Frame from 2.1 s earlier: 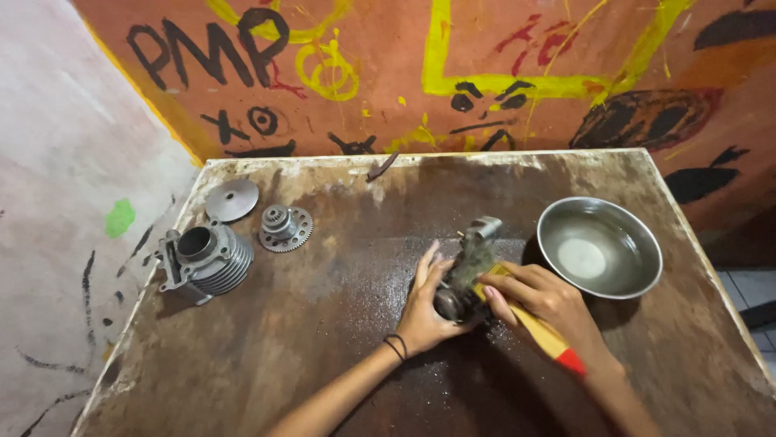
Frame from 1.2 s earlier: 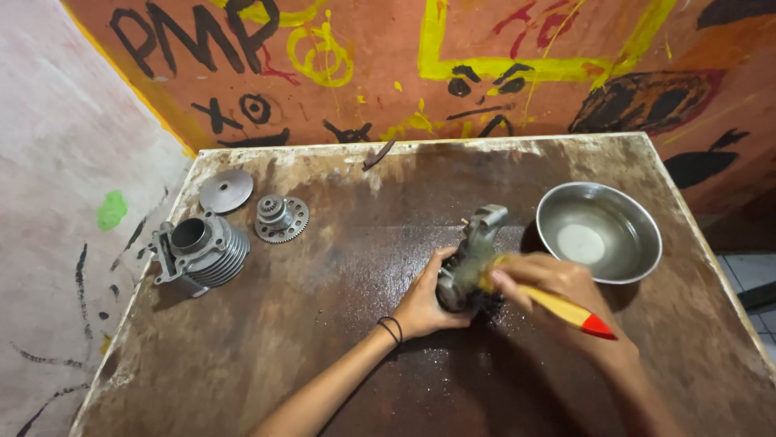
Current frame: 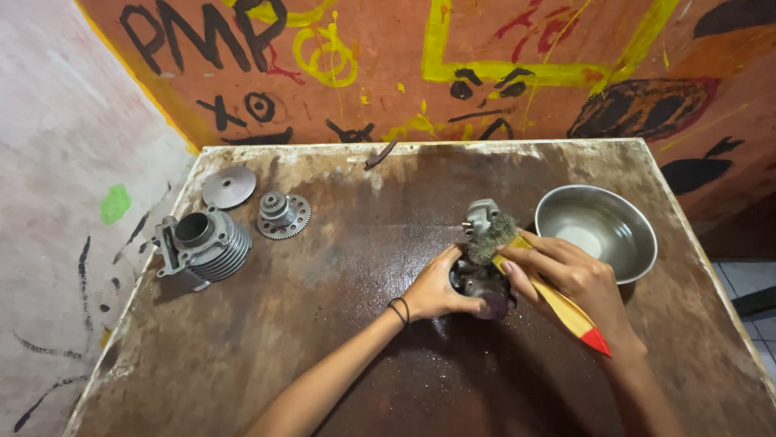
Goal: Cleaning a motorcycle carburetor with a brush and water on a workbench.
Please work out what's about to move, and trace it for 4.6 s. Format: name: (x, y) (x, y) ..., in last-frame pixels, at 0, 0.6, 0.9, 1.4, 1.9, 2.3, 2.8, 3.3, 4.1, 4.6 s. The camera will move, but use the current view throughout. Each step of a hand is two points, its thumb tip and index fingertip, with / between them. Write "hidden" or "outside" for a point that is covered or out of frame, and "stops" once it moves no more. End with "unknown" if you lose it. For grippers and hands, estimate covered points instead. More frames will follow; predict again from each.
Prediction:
metal motorcycle carburetor: (480, 265) (450, 284) (443, 272) stops
wooden paintbrush with red tip: (540, 285) (527, 293) (524, 296) (511, 307) (510, 306) (509, 300) (504, 304) (504, 299) (516, 292) (515, 295)
left hand: (485, 308)/(477, 249) (433, 332)/(435, 261) (440, 302)/(446, 236) (429, 283)/(437, 234) (424, 259)/(430, 243) stops
right hand: (508, 265)/(506, 248) (494, 279)/(491, 271) (494, 277)/(488, 267) (478, 303)/(473, 291) (475, 299)/(475, 292) (481, 281)/(479, 269) (476, 285)/(477, 275) (478, 284)/(479, 274) (484, 279)/(484, 269) (480, 288)/(476, 280)

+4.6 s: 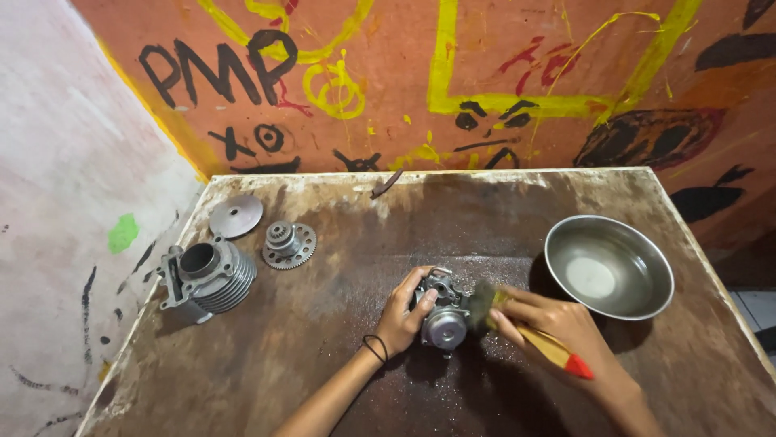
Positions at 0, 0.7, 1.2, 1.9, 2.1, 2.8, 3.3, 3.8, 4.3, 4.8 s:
wooden paintbrush with red tip: (530, 334) (527, 345) (524, 349) (541, 324) (548, 318) (547, 324) (545, 324) (547, 328) (534, 354) (490, 388)
right hand: (493, 325)/(489, 317) (490, 332)/(488, 320) (491, 329)/(489, 320) (511, 313)/(509, 305) (514, 306)/(511, 299) (512, 315)/(511, 307) (506, 311)/(498, 289) (509, 321)/(496, 303) (490, 342)/(476, 323) (463, 375)/(451, 352)

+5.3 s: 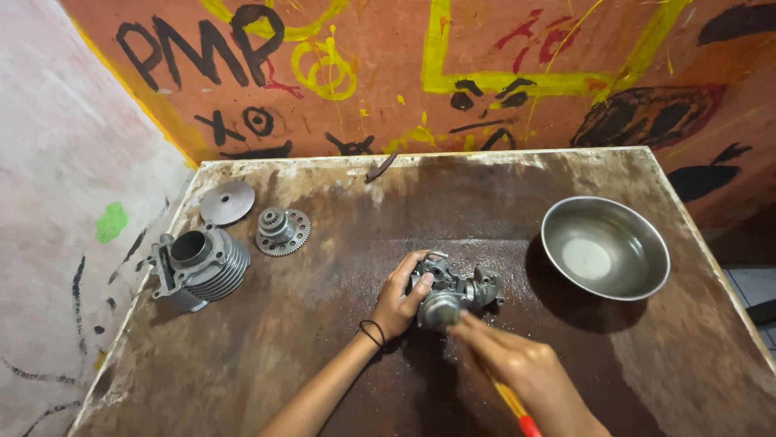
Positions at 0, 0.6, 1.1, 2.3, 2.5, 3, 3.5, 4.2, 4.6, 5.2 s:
wooden paintbrush with red tip: (487, 370) (480, 374) (459, 391) (477, 377) (475, 397) (470, 387) (464, 400) (474, 385) (466, 400) (476, 395)
right hand: (465, 361)/(444, 335) (455, 369)/(445, 341) (449, 372)/(435, 346) (452, 374)/(440, 350) (463, 365)/(440, 341) (465, 388)/(429, 347) (458, 382)/(433, 348) (474, 369)/(441, 334) (447, 395)/(427, 361) (471, 379)/(439, 341)

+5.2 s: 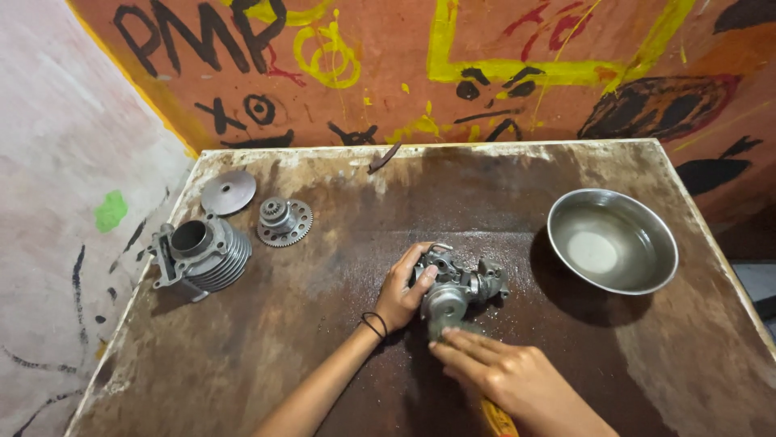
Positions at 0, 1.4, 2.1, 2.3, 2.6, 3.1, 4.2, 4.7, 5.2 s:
wooden paintbrush with red tip: (479, 388) (478, 380) (488, 369) (476, 384) (477, 384) (478, 383) (490, 368) (484, 378) (521, 319)
right hand: (473, 372)/(441, 333) (466, 371)/(433, 339) (465, 358)/(446, 325) (457, 370)/(436, 341) (466, 374)/(437, 338) (459, 354)/(447, 328) (464, 365)/(444, 340) (460, 353)/(440, 325) (462, 317)/(470, 280)

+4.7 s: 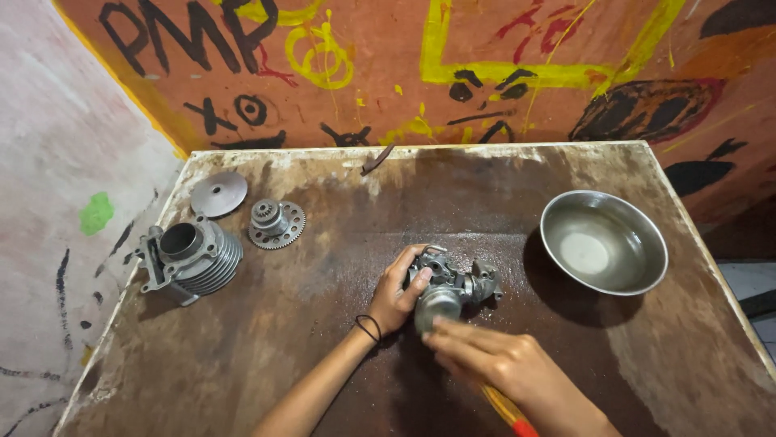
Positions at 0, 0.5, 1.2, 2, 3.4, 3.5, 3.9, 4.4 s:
wooden paintbrush with red tip: (479, 379) (516, 320) (474, 253) (484, 242) (452, 252) (463, 245) (467, 239) (468, 239)
right hand: (454, 354)/(435, 326) (457, 317)/(464, 281) (440, 255)/(455, 262) (449, 237)/(459, 257) (422, 246)/(448, 261) (431, 244)/(448, 263) (436, 238)/(450, 259) (439, 232)/(449, 254)

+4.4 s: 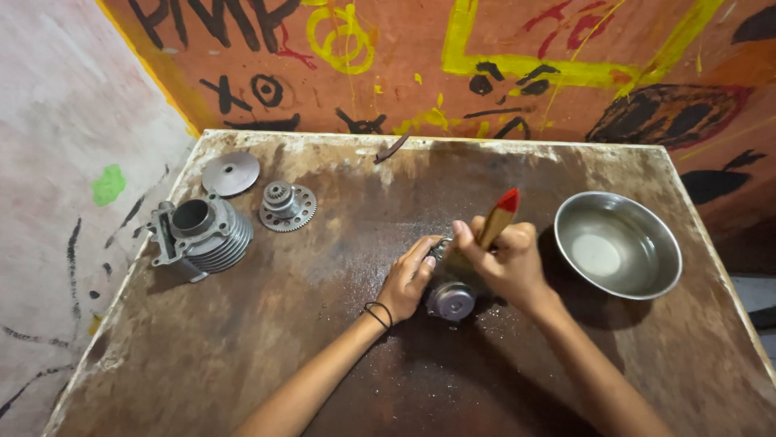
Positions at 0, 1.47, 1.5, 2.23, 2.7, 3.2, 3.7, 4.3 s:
wooden paintbrush with red tip: (486, 235) (477, 254) (484, 247) (520, 296) (559, 281) (552, 281) (559, 289) (539, 298)
right hand: (457, 227)/(465, 249) (447, 243)/(470, 265) (452, 242)/(475, 264) (480, 291)/(478, 276) (509, 282)/(508, 262) (501, 285)/(497, 275) (505, 276)/(503, 258) (501, 293)/(498, 275)

